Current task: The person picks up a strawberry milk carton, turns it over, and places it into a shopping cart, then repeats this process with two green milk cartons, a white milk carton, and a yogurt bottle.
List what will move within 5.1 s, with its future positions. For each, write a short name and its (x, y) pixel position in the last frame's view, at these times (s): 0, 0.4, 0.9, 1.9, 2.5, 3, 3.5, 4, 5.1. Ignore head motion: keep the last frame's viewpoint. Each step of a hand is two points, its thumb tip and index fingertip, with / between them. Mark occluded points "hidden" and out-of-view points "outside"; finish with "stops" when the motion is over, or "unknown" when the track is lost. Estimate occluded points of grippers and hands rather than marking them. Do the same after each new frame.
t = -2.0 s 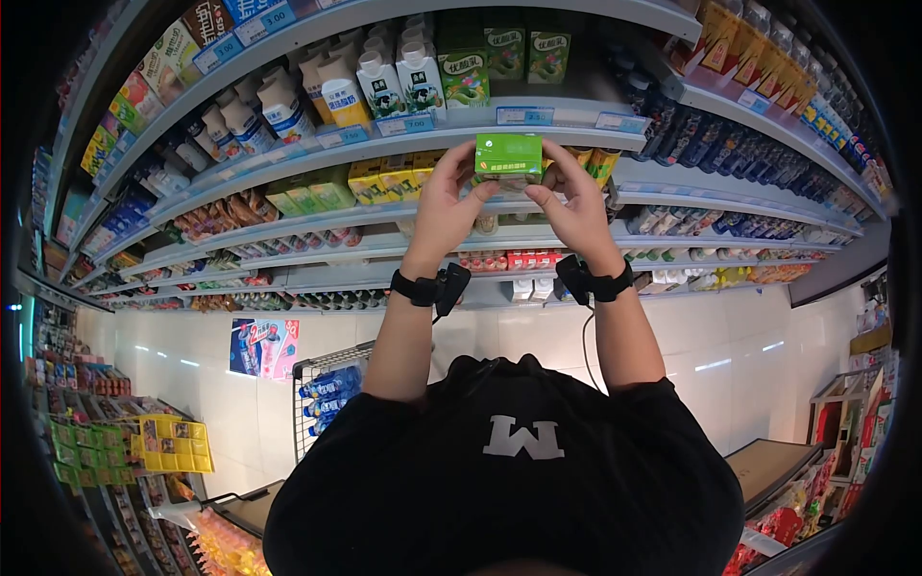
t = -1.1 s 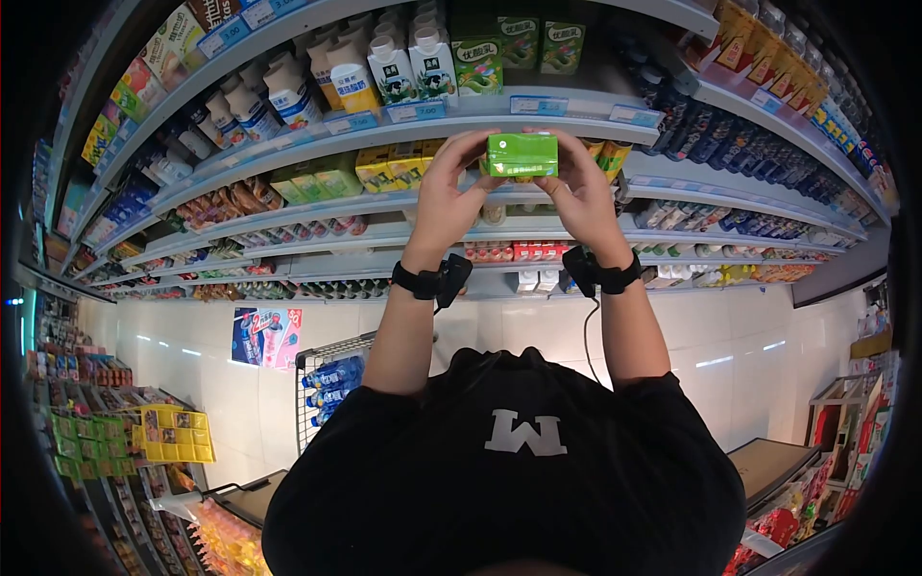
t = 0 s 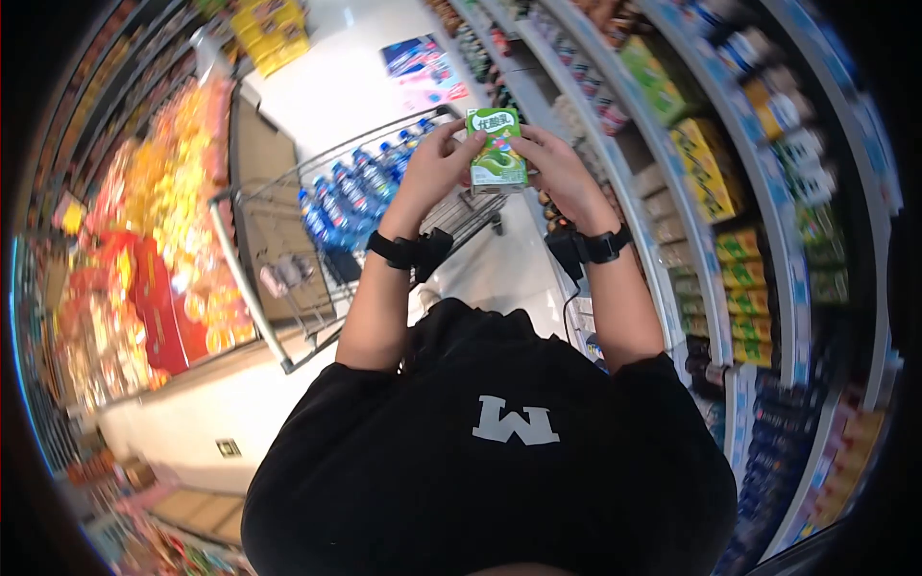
green milk carton: (497, 148) (360, 215) (402, 241) (413, 245) (397, 228) hidden hidden hidden hidden
green milk carton: (817, 226) (817, 226) (817, 226) (817, 226) (817, 226) (817, 226) (817, 226) (821, 230) (832, 248)
left hand: (482, 136)/(471, 129) (350, 211)/(354, 213) (398, 239)/(398, 244) (402, 247)/(401, 249) (385, 246)/(390, 252) (477, 204)/(469, 214) (689, 256)/(686, 253) (821, 239)/(831, 215) (821, 235)/(843, 217)
right hand: (515, 141)/(507, 133) (361, 204)/(364, 204) (400, 236)/(401, 240) (410, 236)/(413, 228) (427, 211)/(428, 200) (606, 223)/(603, 230) (707, 307)/(708, 300) (827, 258)/(845, 254) (831, 268)/(858, 268)

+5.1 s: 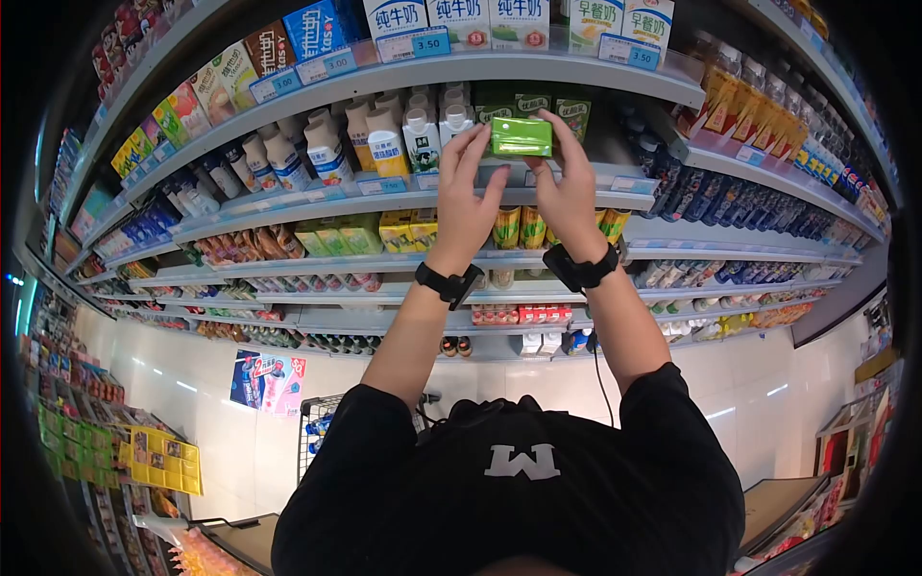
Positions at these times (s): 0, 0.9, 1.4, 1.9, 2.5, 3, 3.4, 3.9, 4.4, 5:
green milk carton: (520, 137) (499, 244) (500, 241) (500, 248) (493, 247) (499, 247) (504, 235) (493, 243) (483, 241) (495, 245)
left hand: (496, 168)/(482, 131) (478, 245)/(473, 235) (476, 245)/(472, 225) (485, 253)/(477, 222) (483, 254)/(471, 223) (486, 250)/(468, 217) (495, 254)/(472, 218) (477, 247)/(475, 223) (462, 247)/(479, 235) (478, 248)/(467, 225)
right hand: (534, 160)/(541, 118) (517, 237)/(516, 221) (520, 235)/(509, 222) (503, 249)/(511, 213) (505, 241)/(500, 224) (513, 243)/(516, 224) (510, 242)/(519, 219) (506, 244)/(503, 218) (502, 246)/(500, 224) (509, 246)/(511, 226)

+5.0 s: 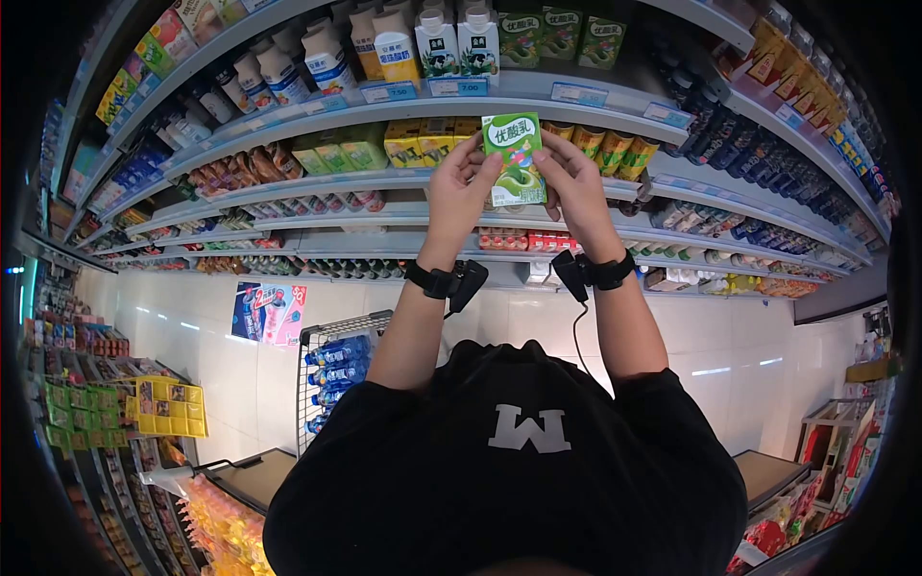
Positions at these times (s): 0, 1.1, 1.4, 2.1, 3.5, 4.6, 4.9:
green milk carton: (514, 160) (518, 155) (512, 181) (424, 245) (405, 397) stops
left hand: (498, 159)/(486, 134) (502, 179)/(486, 134) (487, 150)/(491, 153) (401, 240)/(397, 231) (401, 403)/(403, 404) (409, 421)/(416, 421) (386, 434)/(394, 432)
right hand: (535, 158)/(536, 138) (535, 180)/(542, 135) (532, 151)/(519, 143) (423, 226)/(416, 213) (398, 402)/(398, 398) (406, 393)/(403, 389) (377, 391)/(375, 383)

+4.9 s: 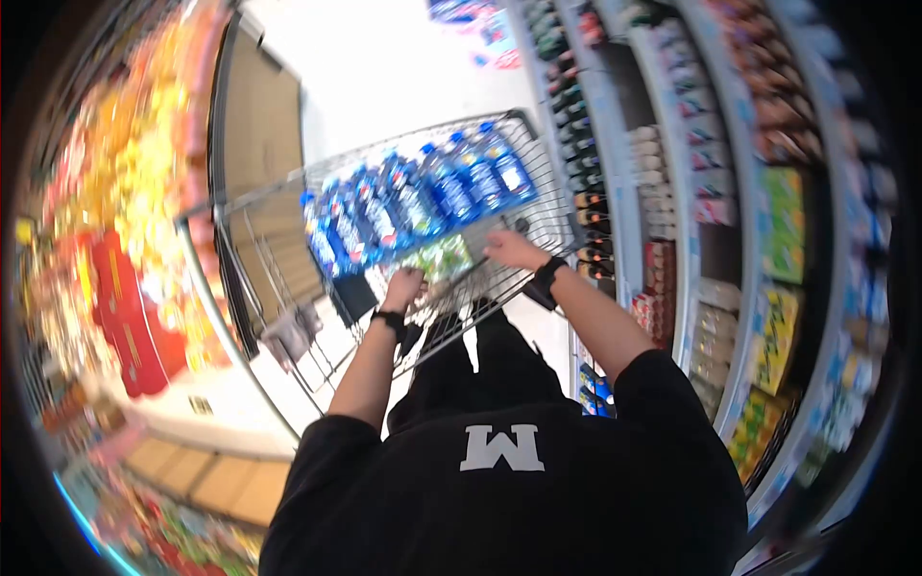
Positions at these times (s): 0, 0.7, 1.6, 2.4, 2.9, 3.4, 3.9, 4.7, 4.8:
white milk carton with cap: (836, 430) (836, 430) (836, 430) (838, 450) (776, 431) (779, 424) (786, 430) (785, 446) (785, 444)
left hand: (421, 270)/(425, 276) (652, 328)/(643, 327) (838, 454)/(851, 442) (833, 459)/(851, 460) (788, 443)/(793, 424) (793, 436)/(792, 421) (803, 432)/(800, 426) (801, 457)/(809, 435) (797, 456)/(804, 436)
right hand: (486, 252)/(489, 240) (701, 413)/(703, 400) (822, 470)/(831, 467) (827, 461)/(838, 469) (787, 456)/(791, 441) (786, 453)/(787, 433) (792, 463)/(793, 455) (790, 475)/(795, 466) (791, 472)/(795, 466)

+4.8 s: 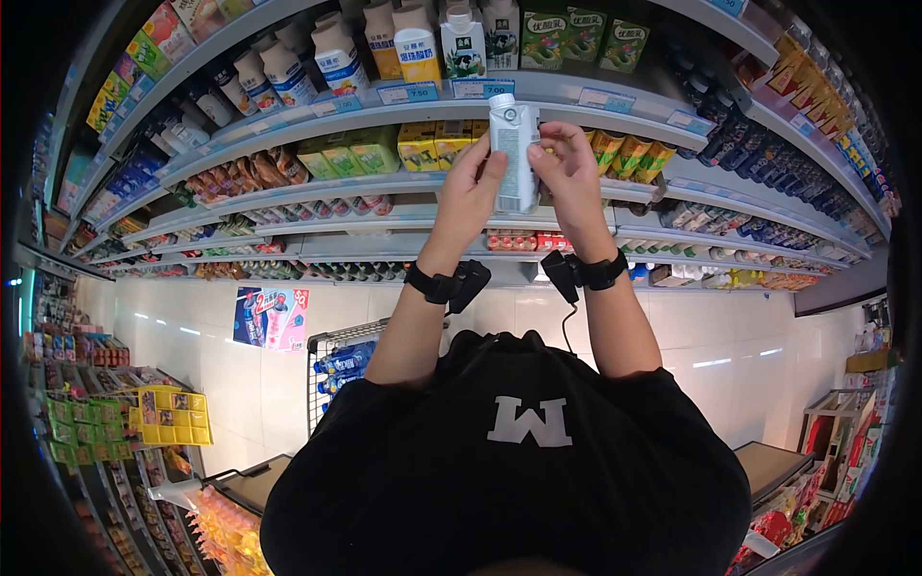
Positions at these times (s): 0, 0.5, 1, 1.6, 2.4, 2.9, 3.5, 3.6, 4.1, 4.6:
white milk carton with cap: (514, 156) (510, 149) (515, 142) (523, 147) (512, 156) (508, 157) (501, 161) (497, 161) (425, 210) (392, 321)
left hand: (501, 153)/(498, 126) (484, 139)/(496, 122) (492, 136)/(495, 119) (499, 141)/(503, 126) (504, 148)/(510, 139) (496, 154)/(499, 142) (494, 184)/(480, 135) (489, 185)/(474, 135) (406, 195)/(408, 196) (360, 312)/(381, 317)
right hand: (533, 148)/(541, 128) (536, 144)/(523, 131) (539, 137)/(532, 121) (549, 148)/(542, 122) (537, 161)/(538, 121) (525, 172)/(523, 136) (505, 187)/(501, 131) (500, 187)/(496, 132) (426, 186)/(423, 183) (369, 297)/(374, 313)

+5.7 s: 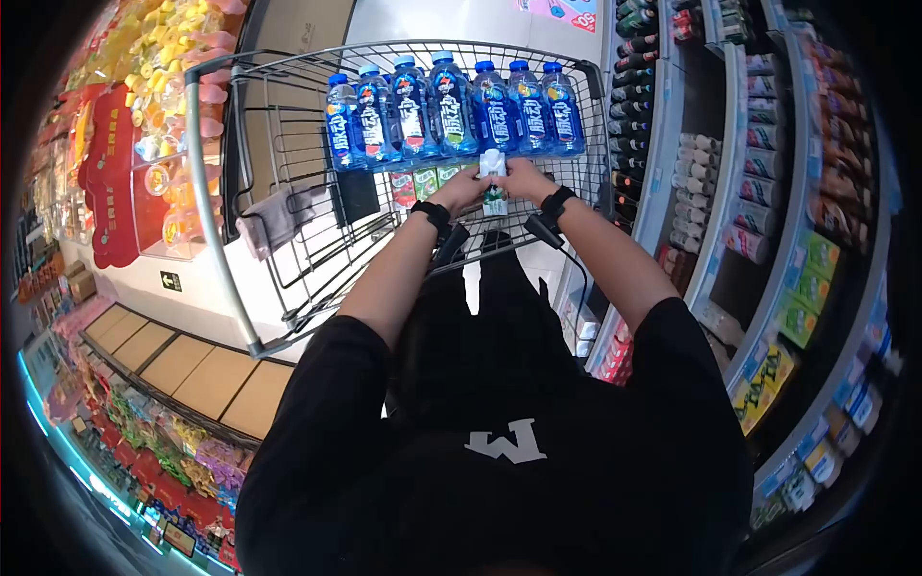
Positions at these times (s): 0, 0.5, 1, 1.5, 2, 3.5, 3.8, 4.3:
white milk carton with cap: (493, 183) (492, 184) (500, 188) (497, 186) (508, 162) (508, 162) (508, 162) hidden
wire shopping cart: (411, 180) (411, 180) (411, 180) (411, 180) (411, 180) (446, 107) (470, 79) (669, 163)
left hand: (495, 178)/(498, 174) (497, 181)/(486, 189) (496, 178)/(485, 186) (487, 186)/(482, 191) (449, 203)/(437, 205) (392, 221)/(391, 214) (446, 183)/(429, 164) (757, 270)/(757, 262)
right hand: (489, 179)/(494, 173) (492, 184)/(490, 179) (499, 180)/(504, 178) (495, 177)/(503, 177) (508, 186)/(515, 178) (545, 197)/(541, 178) (628, 206)/(627, 194) (739, 386)/(746, 376)

